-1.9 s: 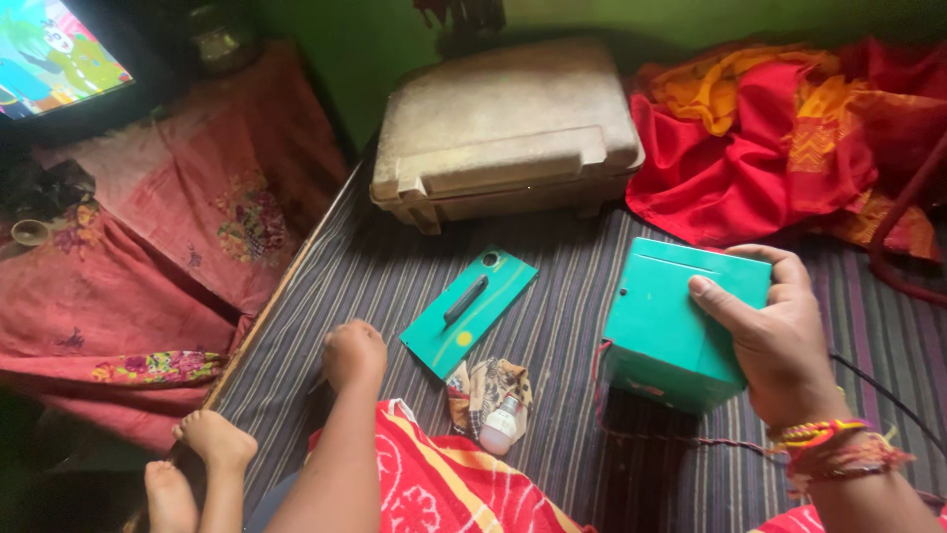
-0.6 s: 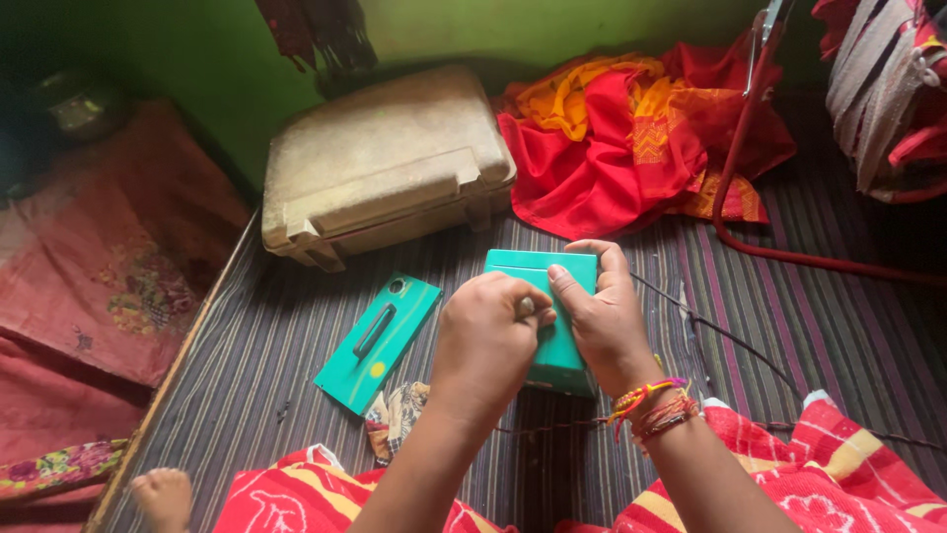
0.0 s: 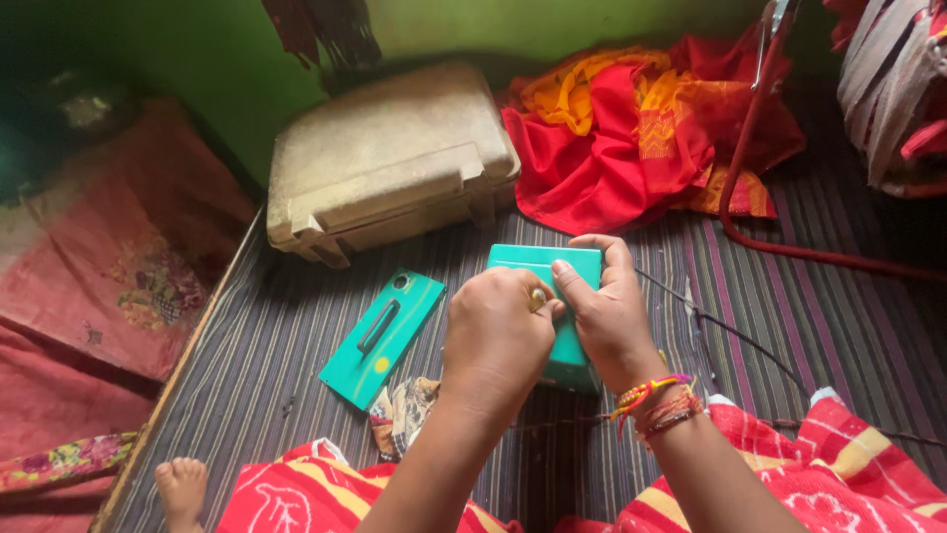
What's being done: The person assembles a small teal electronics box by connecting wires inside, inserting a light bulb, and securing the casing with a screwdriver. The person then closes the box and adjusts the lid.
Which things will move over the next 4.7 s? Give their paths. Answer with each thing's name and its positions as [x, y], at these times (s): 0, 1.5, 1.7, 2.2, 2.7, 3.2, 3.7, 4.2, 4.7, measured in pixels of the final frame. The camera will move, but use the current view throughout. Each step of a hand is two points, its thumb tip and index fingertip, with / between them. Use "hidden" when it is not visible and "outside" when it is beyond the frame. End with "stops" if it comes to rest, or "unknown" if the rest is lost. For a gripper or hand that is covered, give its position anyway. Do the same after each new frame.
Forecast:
small yellow screwdriver: [536, 299] [524, 310] [528, 313] [526, 313] [528, 309] [530, 313] [535, 311] [460, 294] [500, 292]
left hand: [557, 305]/[547, 301] [556, 309]/[542, 309] [558, 308]/[545, 308] [552, 310]/[541, 302] [556, 303]/[539, 302] [556, 314]/[549, 302] [555, 309]/[545, 305] [490, 277]/[496, 279] [514, 282]/[485, 264]

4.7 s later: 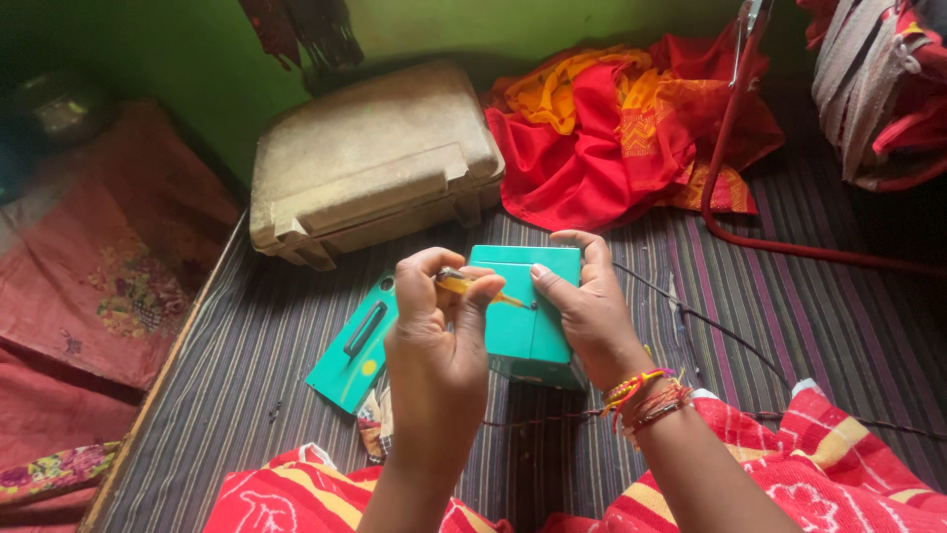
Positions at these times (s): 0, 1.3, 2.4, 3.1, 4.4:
teal electronics box: [525, 314] [528, 316] [548, 318] stops
small yellow screwdriver: [476, 290] [488, 289] [539, 292] [534, 275] hidden
left hand: [490, 280]/[461, 262] [507, 284]/[476, 265] [525, 283]/[559, 212] [554, 280]/[548, 222] [554, 270]/[561, 229]

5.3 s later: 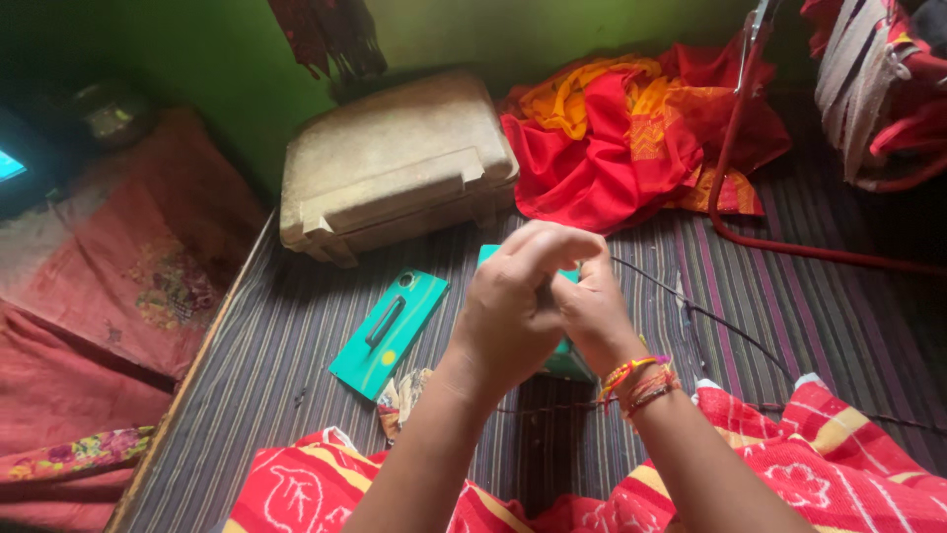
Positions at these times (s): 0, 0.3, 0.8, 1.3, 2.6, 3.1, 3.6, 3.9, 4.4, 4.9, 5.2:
teal electronics box: [550, 323] [541, 309] [521, 314] [528, 332] [521, 326] [541, 329] [544, 329] [546, 324] [522, 304] [513, 310] [516, 309]
small yellow screwdriver: hidden [529, 282] [529, 296] hidden hidden hidden hidden hidden [470, 304] [470, 360] [498, 312]
left hand: [551, 280]/[585, 246] [529, 267]/[528, 233] [509, 294]/[486, 292] [497, 305]/[501, 299] [524, 299]/[507, 301] [506, 315]/[506, 310] [507, 324]/[497, 328] [505, 324]/[495, 326] [473, 318]/[472, 300] [487, 359]/[483, 347] [504, 322]/[501, 305]
right hand: [539, 271]/[552, 238] [542, 264]/[558, 238] [537, 270]/[552, 244] [531, 275]/[552, 248] [531, 273]/[552, 246] [526, 284]/[553, 249] [537, 275]/[557, 246] [535, 283]/[559, 242] [532, 300]/[555, 234] [532, 283]/[550, 243] [552, 283]/[551, 241]

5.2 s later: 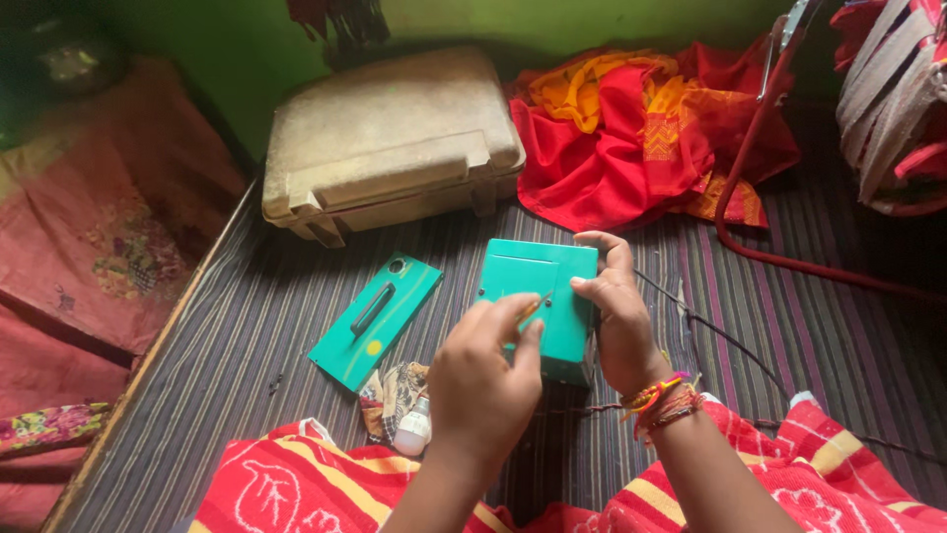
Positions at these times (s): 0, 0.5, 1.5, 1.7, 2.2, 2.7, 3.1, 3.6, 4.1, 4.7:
teal electronics box: [539, 306] [545, 307] [496, 342] [477, 378] [501, 379] [534, 335] [557, 339] [563, 345] [561, 346] [546, 344]
small yellow screwdriver: [528, 311] [537, 291] hidden hidden hidden hidden hidden hidden hidden [380, 418]
left hand: [534, 322]/[531, 303] [540, 310]/[543, 300] [444, 371]/[461, 376] [393, 396]/[407, 400] [383, 404]/[406, 392] [439, 327]/[448, 328] [460, 329]/[467, 334] [458, 345]/[458, 351] [413, 366]/[402, 369] [394, 324]/[361, 304]
right hand: [582, 283]/[582, 238] [586, 283]/[584, 238] [530, 317]/[540, 287] [572, 287]/[578, 278] [608, 293]/[570, 312] [661, 291]/[630, 288] [676, 299]/[648, 297] [654, 303]/[649, 306] [653, 305]/[645, 311] [646, 288]/[645, 270]

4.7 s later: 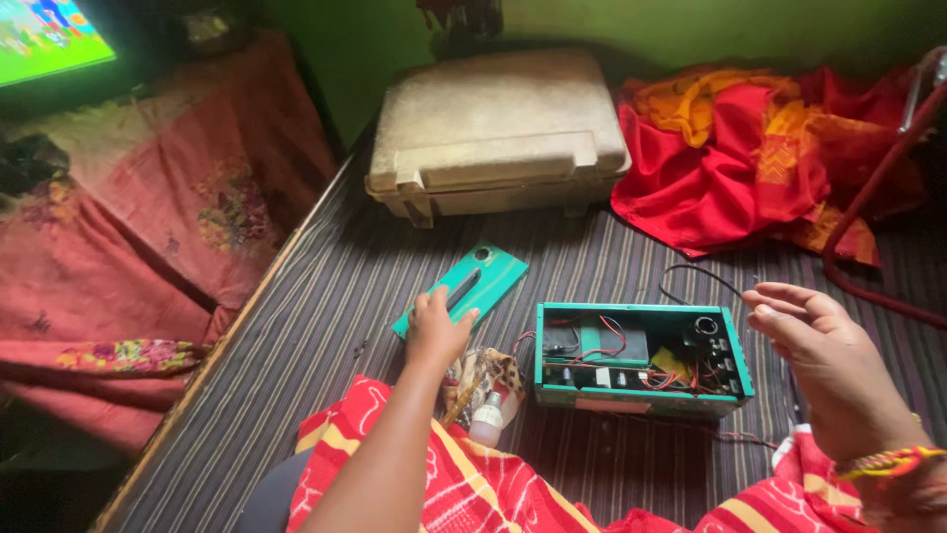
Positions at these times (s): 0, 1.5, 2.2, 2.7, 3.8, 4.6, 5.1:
teal electronics box: [639, 358] [624, 385] [624, 381] [626, 384] [632, 384] [633, 381] [642, 375]
teal lid with black handle: [465, 298] [640, 351] [633, 344] [633, 346] [634, 350] [634, 346] [641, 340]
left hand: [472, 313]/[441, 289] [595, 345]/[597, 332] [572, 397]/[550, 304] [553, 396]/[548, 316] [537, 395]/[539, 325] [523, 386]/[553, 336] [448, 333]/[450, 301]
right hand: [769, 316]/[763, 298] [727, 361]/[719, 342] [725, 363]/[720, 330] [729, 365]/[719, 331] [730, 365]/[725, 334] [728, 363]/[719, 332] [736, 341]/[738, 312]

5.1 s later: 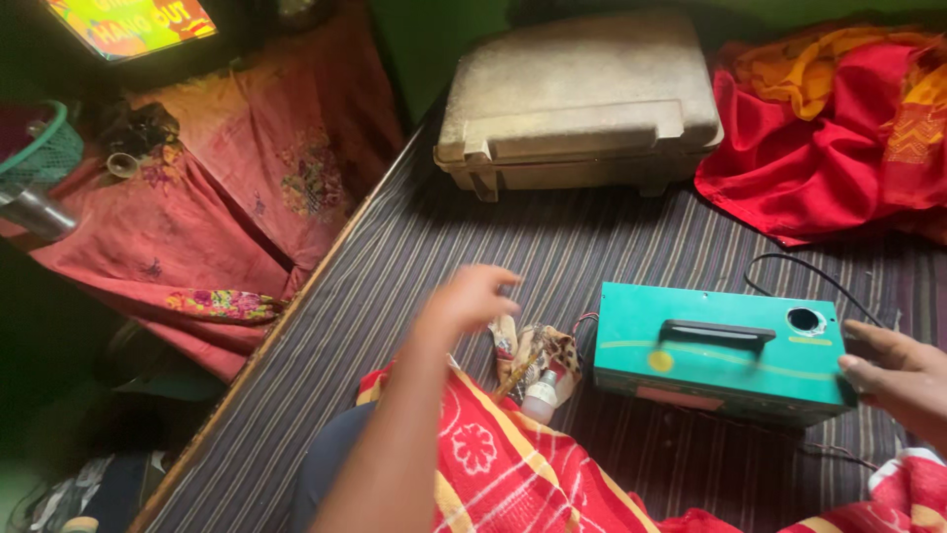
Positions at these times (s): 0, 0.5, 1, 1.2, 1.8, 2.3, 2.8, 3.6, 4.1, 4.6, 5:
left hand: [508, 312]/[513, 280] [433, 295]/[426, 294] [421, 301]/[417, 303] [433, 277]/[422, 272] [598, 292]/[599, 295] [605, 299]/[606, 294] [609, 300]/[602, 299] [607, 301]/[603, 298] [606, 302]/[600, 299] [608, 297]/[603, 297] [595, 301]/[610, 301]
right hand: [842, 358]/[849, 325] [718, 377]/[727, 305] [713, 394]/[712, 317] stops

